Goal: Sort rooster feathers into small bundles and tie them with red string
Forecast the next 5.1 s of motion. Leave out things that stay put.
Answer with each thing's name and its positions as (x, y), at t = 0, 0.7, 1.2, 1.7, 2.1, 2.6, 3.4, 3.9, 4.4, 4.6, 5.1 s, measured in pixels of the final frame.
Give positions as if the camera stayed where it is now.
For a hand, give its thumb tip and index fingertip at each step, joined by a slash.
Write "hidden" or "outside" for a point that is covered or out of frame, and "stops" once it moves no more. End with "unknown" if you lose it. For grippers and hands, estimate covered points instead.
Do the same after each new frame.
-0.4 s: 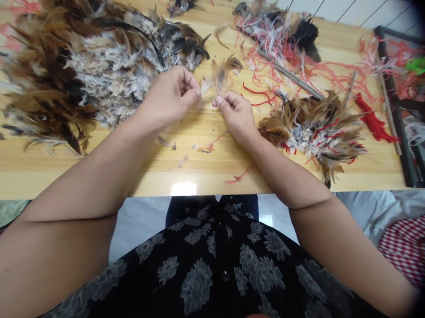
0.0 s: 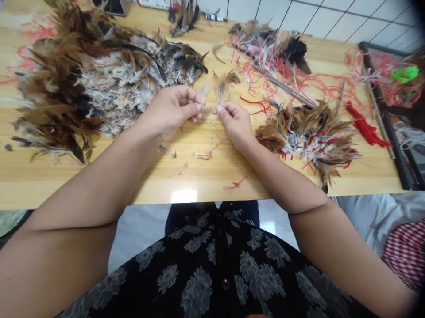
small bundle of brown feathers: (222, 89) (215, 93) (212, 93) (218, 86) (217, 84) (217, 87) (209, 88) (207, 86) (204, 85) (200, 80) (208, 89)
slender brown feather with grey base: hidden hidden hidden (194, 106) (197, 101) (207, 85) hidden hidden hidden hidden hidden
left hand: (211, 106)/(195, 103) (217, 111)/(199, 108) (220, 113)/(202, 109) (193, 109)/(181, 107) (193, 107)/(180, 108) (211, 101)/(197, 95) (214, 110)/(197, 108) (211, 108)/(197, 109) (215, 104)/(198, 108) (211, 102)/(194, 104) (216, 113)/(197, 109)
right hand: (204, 106)/(211, 117) (197, 110)/(208, 120) (192, 111)/(209, 122) (204, 98)/(213, 115) (207, 100)/(213, 115) (207, 103)/(210, 116) (203, 105)/(203, 117) (201, 106)/(206, 117) (209, 112)/(204, 116) (199, 110)/(198, 112) (189, 106)/(201, 122)

